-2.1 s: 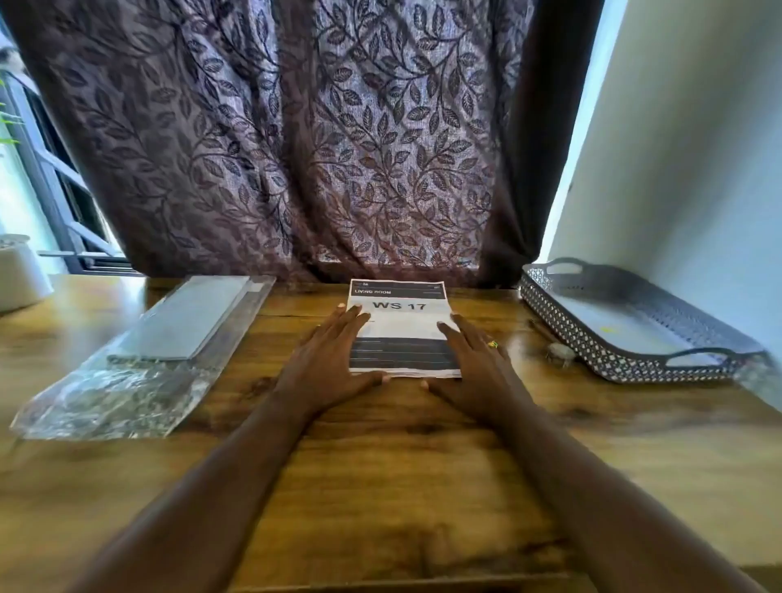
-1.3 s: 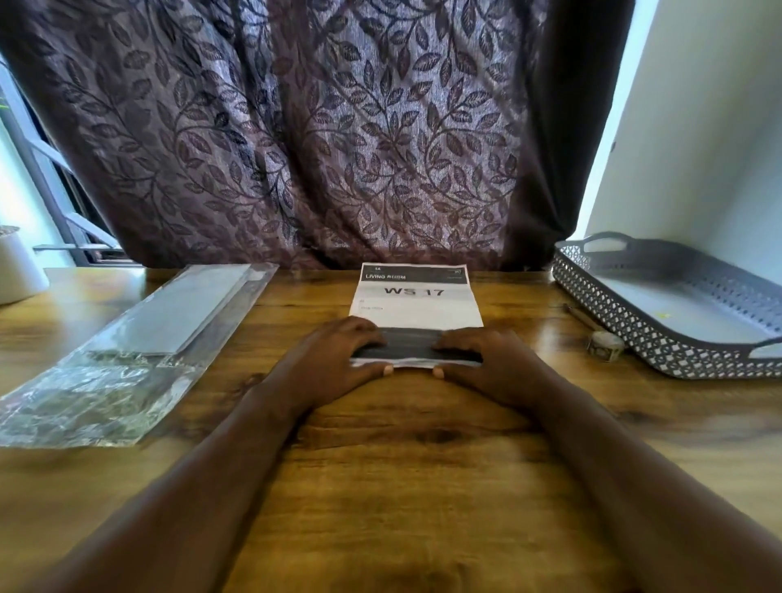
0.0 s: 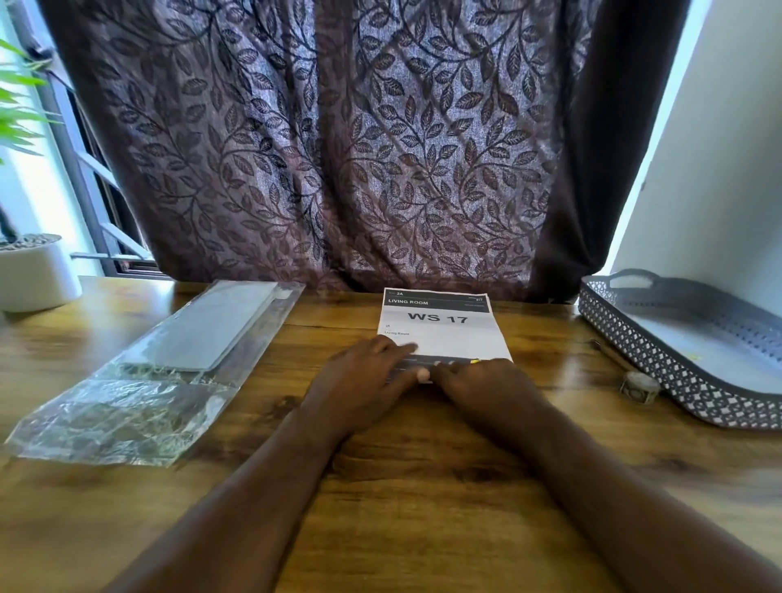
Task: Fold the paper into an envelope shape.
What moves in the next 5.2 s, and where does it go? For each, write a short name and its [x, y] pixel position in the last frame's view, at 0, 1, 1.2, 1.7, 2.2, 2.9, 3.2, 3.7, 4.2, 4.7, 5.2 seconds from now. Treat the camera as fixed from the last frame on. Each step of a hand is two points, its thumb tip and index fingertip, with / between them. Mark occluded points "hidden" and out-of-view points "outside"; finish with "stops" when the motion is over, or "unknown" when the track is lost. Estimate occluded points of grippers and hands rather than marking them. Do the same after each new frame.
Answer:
WS 17 printed paper sheet: [440, 335] [457, 417] [456, 416] [454, 419] [453, 420] [457, 421] [462, 415] [458, 405] [459, 408] [456, 404] [472, 419]
stack of printed papers: [440, 342] [463, 435] [464, 427] [462, 425] [466, 458] [474, 515] stops
left hand: [421, 369]/[415, 345] [382, 339]/[364, 325] [387, 334]/[365, 318] [394, 339]/[371, 317] [398, 352]/[378, 320] [397, 352]/[378, 322] [399, 335]/[387, 313] [387, 309]/[391, 313] [378, 315]/[391, 312] [404, 336]/[406, 328] [427, 334]/[430, 334]
right hand: [444, 387]/[427, 363] [494, 379]/[482, 370] [535, 357]/[533, 348] [511, 352]/[512, 353] [506, 345]/[513, 324] [511, 338]/[520, 340] [523, 325]/[528, 329] [508, 337]/[502, 320] [526, 325]/[507, 325] [501, 336]/[498, 318] [453, 339]/[446, 342]

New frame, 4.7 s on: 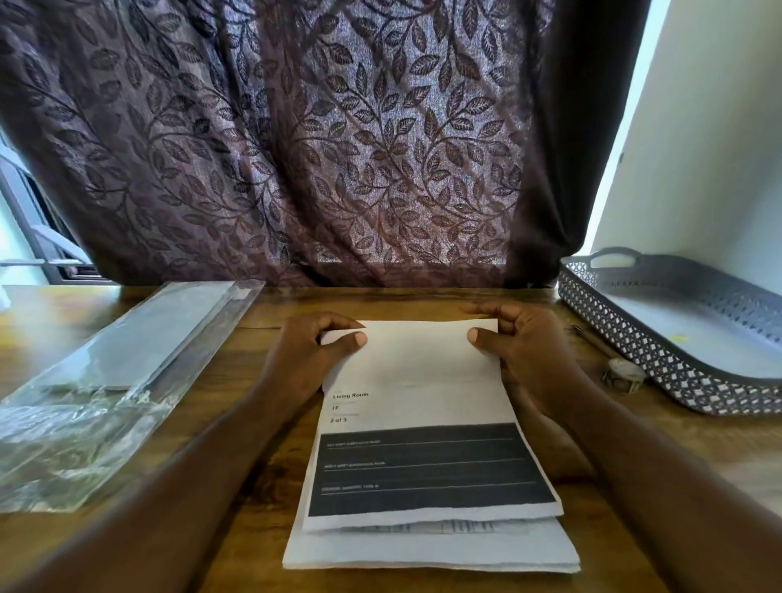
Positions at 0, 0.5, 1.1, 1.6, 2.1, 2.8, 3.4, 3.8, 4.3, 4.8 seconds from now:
WS 17 printed paper sheet: [422, 410] [437, 427] [420, 414] [385, 416] [402, 408] [427, 394] [430, 361] [431, 386] [425, 389] [426, 414]
left hand: [363, 336]/[365, 327] [385, 334]/[388, 334] [365, 327]/[367, 329] [401, 326]/[401, 311] [375, 322]/[380, 328] [337, 310]/[338, 319] [344, 314]/[354, 301] [329, 321]/[360, 328] [367, 338]/[375, 331] [376, 342]/[387, 341]
right hand: [471, 330]/[466, 310] [414, 337]/[408, 340] [478, 333]/[487, 340] [443, 329]/[441, 325] [469, 322]/[469, 322] [490, 324]/[493, 315] [498, 323]/[485, 307] [496, 320]/[480, 331] [468, 336]/[466, 330] [435, 347]/[431, 350]

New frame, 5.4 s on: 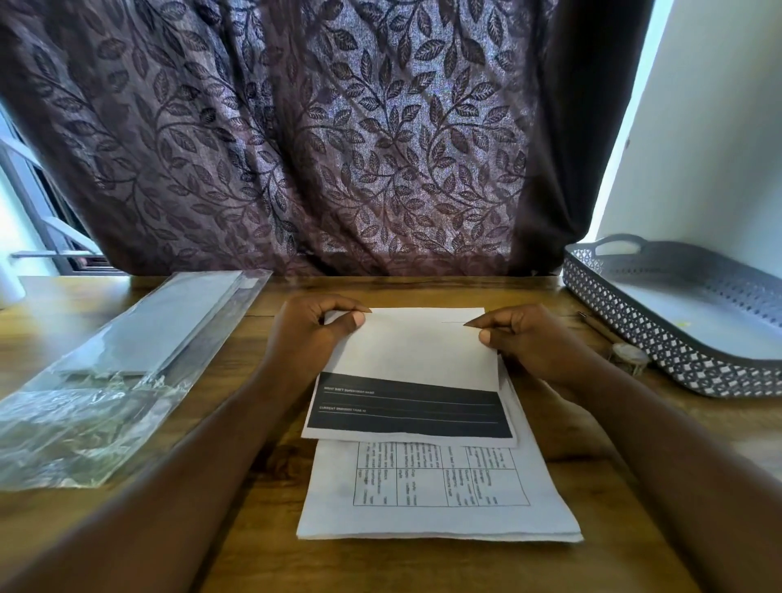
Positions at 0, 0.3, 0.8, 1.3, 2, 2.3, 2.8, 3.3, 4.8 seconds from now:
WS 17 printed paper sheet: [413, 374] [401, 371] [393, 383] [431, 363] [428, 340] [414, 323] [415, 296] [428, 310] [432, 298]
left hand: [359, 314]/[367, 311] [356, 305]/[357, 283] [414, 326]/[413, 321] [356, 305]/[355, 315] [373, 312]/[382, 302] [354, 311]/[364, 299] [343, 309]/[358, 300] [373, 311]/[378, 298] [387, 316]/[384, 289]
right hand: [479, 335]/[463, 330] [463, 317]/[462, 318] [438, 329]/[439, 327] [494, 314]/[496, 315] [497, 315]/[495, 304] [508, 306]/[491, 300] [481, 334]/[482, 282] [491, 309]/[489, 289] [518, 282]/[493, 281]

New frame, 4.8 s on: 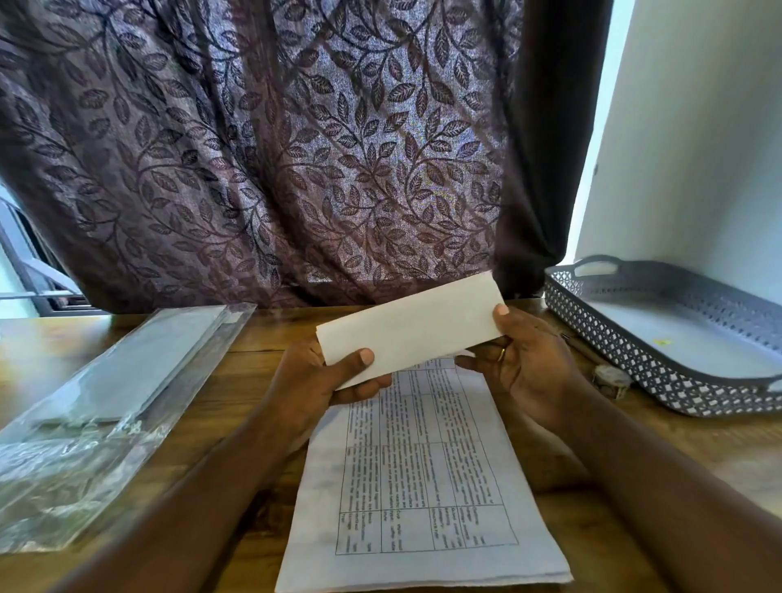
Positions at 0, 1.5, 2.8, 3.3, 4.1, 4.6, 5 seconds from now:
WS 17 printed paper sheet: [413, 329] [379, 326] [422, 341] [414, 382] [391, 407] [403, 397] [444, 386]
left hand: [369, 350]/[365, 322] [306, 315]/[316, 309] [361, 361]/[364, 337] [352, 363]/[344, 355] [386, 408]/[391, 384] [385, 409]/[383, 391] [200, 419]/[206, 420]
right hand: [498, 310]/[474, 309] [445, 358]/[431, 339] [478, 328]/[474, 317] [474, 358]/[482, 362] [394, 423]/[384, 382] [397, 415]/[406, 390] [292, 415]/[299, 390]

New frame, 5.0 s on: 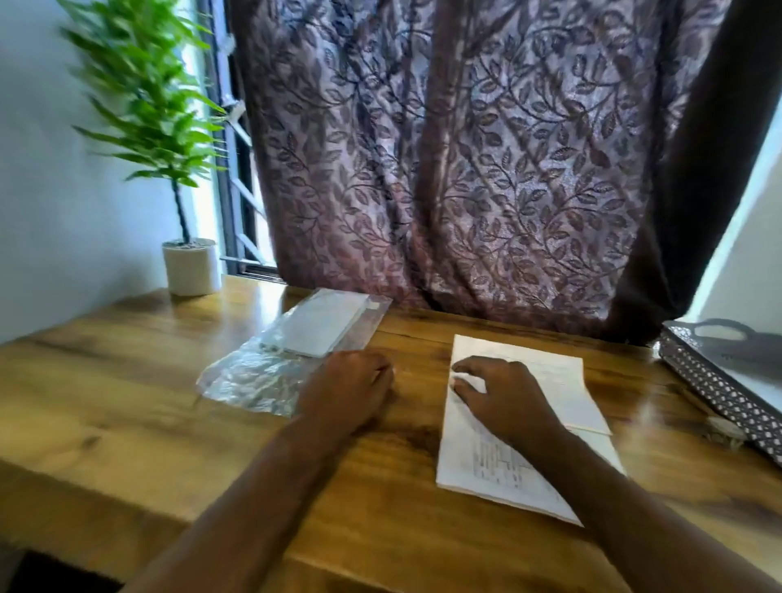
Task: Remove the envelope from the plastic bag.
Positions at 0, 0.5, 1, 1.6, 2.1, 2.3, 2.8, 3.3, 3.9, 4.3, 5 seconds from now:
WS 17 printed paper sheet: [550, 400] [524, 398] stops
white envelope: [318, 322] [318, 322] [318, 322] [314, 322] [293, 313] [263, 323] [387, 286] [566, 324] [545, 410] [544, 429] [495, 394]
left hand: [394, 364]/[390, 367] [258, 392]/[226, 345] [250, 373]/[221, 335] [246, 376]/[217, 336] [253, 373]/[216, 335] [251, 369]/[222, 336] [259, 362]/[251, 322] [459, 341]/[461, 332] [467, 337]/[466, 340] [463, 327]/[464, 334] [481, 362]/[487, 354]
right hand: [450, 379]/[451, 365] [257, 407]/[247, 399] [277, 387]/[272, 348] [276, 358]/[268, 355] [234, 354]/[230, 335] [249, 314]/[246, 298] [454, 204]/[443, 198] [722, 273]/[709, 267] [638, 404]/[639, 408] [546, 367]/[550, 368] [571, 354]/[569, 347]

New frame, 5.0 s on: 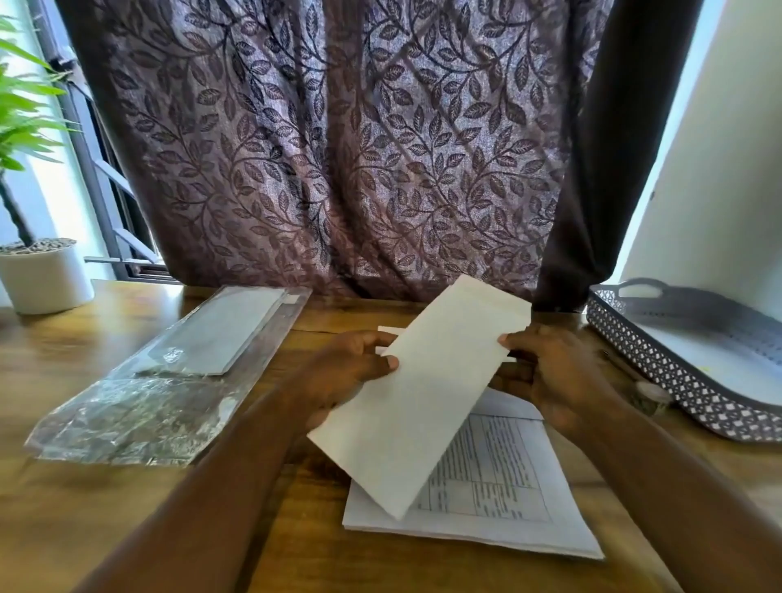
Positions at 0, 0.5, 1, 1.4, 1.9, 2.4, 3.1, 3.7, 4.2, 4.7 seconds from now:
WS 17 printed paper sheet: [507, 406] [507, 406] [507, 406] [507, 406] [507, 406] [507, 406] [507, 406] [459, 394] [486, 360] [553, 294]
white envelope: [425, 389] [402, 390] [414, 422] [408, 423] [401, 419] [385, 385] [403, 344] [370, 350] [363, 348] [356, 340]
left hand: [400, 361]/[407, 349] [385, 336]/[379, 347] [446, 357]/[448, 364] [448, 352]/[450, 359] [436, 341]/[439, 352] [480, 368]/[462, 324] [446, 402]/[458, 289] [411, 387]/[397, 279] [414, 380]/[381, 276] [416, 382]/[375, 273]
right hand: [498, 339]/[495, 331] [510, 360]/[496, 358] [493, 358]/[494, 351] [505, 363]/[519, 371] [481, 372]/[467, 385] [488, 346]/[451, 366] [534, 300]/[493, 327] [498, 414]/[504, 373] [538, 351]/[535, 343] [620, 303]/[620, 298]

